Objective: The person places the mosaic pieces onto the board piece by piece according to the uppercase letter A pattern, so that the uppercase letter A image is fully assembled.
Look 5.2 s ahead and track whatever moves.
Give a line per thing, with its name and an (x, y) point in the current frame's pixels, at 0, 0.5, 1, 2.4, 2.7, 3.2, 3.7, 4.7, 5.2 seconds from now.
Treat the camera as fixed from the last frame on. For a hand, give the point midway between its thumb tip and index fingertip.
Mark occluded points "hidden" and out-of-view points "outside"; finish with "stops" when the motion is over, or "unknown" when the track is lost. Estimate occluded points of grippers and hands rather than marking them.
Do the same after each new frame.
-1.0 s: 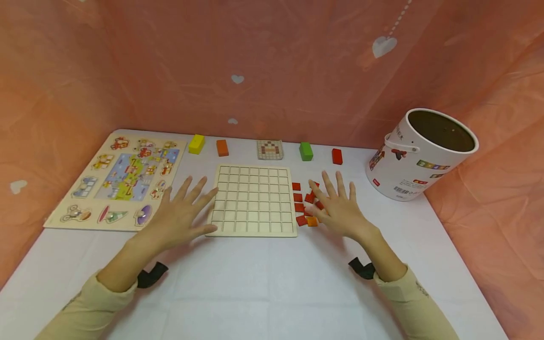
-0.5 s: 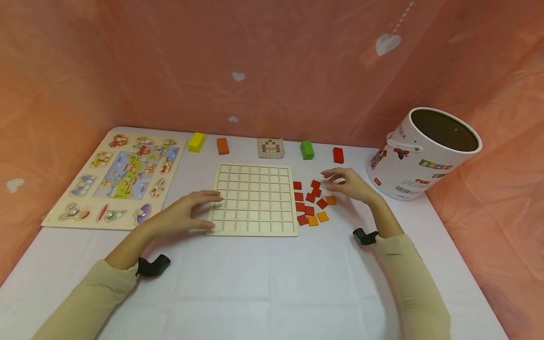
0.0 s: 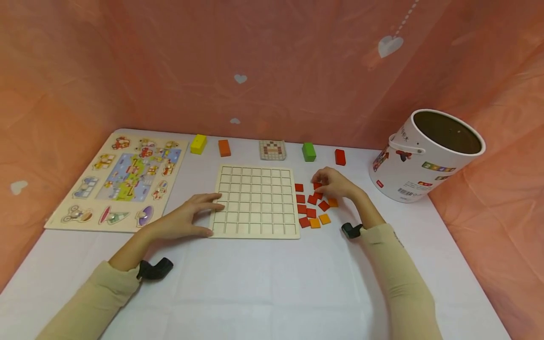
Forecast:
red square mosaic tile: (317, 186) (316, 187) (276, 172) (258, 171) stops
red square mosaic tile: (299, 187) (299, 187) (299, 187) (299, 187) (299, 187) hidden hidden (299, 189) (295, 176)
right hand: (311, 187) (310, 186) (271, 170) (253, 167) (269, 163) (258, 182) (263, 183) (297, 191) (290, 178)

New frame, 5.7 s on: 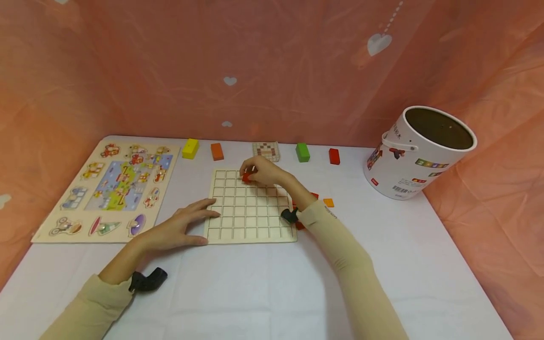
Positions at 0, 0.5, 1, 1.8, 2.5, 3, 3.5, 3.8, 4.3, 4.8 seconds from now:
red square mosaic tile: (314, 195) (314, 195) (314, 195) (314, 195) (314, 195) (314, 195) (313, 194) (293, 183) (261, 182) (262, 182)
right hand: (241, 177) (235, 177) (234, 175) (231, 191) (282, 185) (305, 193) (303, 194) (286, 183) (256, 179) (256, 182)

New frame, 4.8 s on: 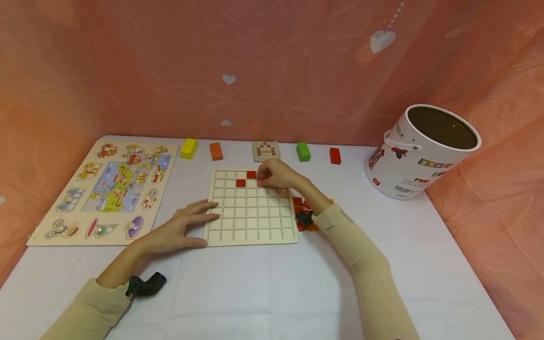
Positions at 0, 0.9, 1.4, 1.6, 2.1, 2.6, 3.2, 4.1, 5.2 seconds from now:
red square mosaic tile: (298, 201) (298, 201) (298, 202) (298, 203) (297, 199) (253, 185) (229, 190) stops
right hand: (256, 182) (295, 199) (294, 203) (295, 203) (291, 199) (249, 185) (224, 188) (244, 189) (313, 206)

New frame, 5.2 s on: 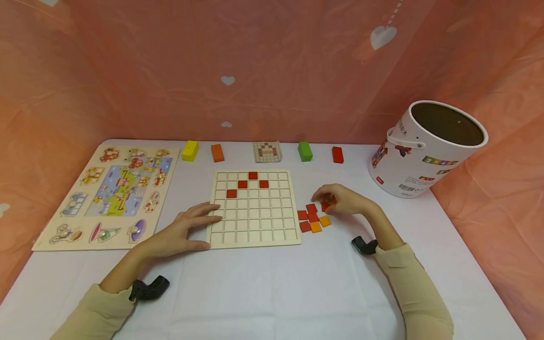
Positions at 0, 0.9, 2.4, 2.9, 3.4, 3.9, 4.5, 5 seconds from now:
red square mosaic tile: (326, 205) (252, 191) (229, 203) stops
red square mosaic tile: (313, 217) hidden hidden hidden (313, 221) (313, 223) (305, 217) (247, 208)
right hand: (315, 207) (249, 190) (230, 221) (291, 211) (307, 218) (309, 222) (300, 218) (244, 208)

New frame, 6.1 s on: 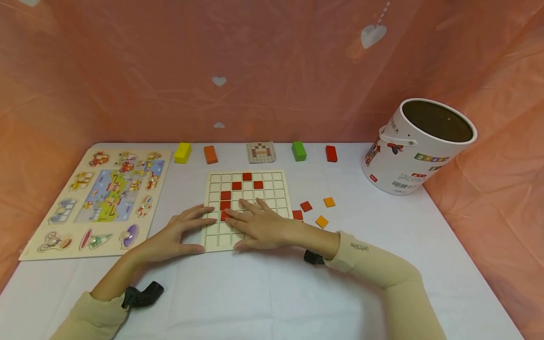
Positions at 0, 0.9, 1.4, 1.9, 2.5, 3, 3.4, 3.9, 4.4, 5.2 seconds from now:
red square mosaic tile: (306, 206) (305, 206) (307, 205) (283, 193) (269, 190) stops
red square mosaic tile: (298, 215) (298, 215) (298, 215) (298, 215) (298, 215) (298, 215) (298, 215) (298, 215) (299, 215) (272, 201)
right hand: (225, 233) (298, 203) (301, 207) (278, 192) (265, 188) (265, 187) (265, 190) (288, 206) (291, 216) (267, 200)

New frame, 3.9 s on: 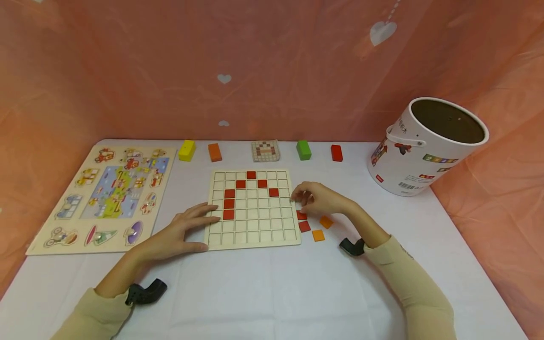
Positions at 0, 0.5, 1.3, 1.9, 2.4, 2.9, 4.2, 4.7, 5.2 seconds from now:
red square mosaic tile: (302, 215) (303, 215) (277, 201) stops
red square mosaic tile: (304, 227) (304, 227) (304, 227) (304, 227) (304, 227) (305, 227) (277, 211) stops
right hand: (292, 206) (296, 216) (271, 199) (271, 200) (284, 212) (296, 224) (272, 209) (272, 219) (273, 231)

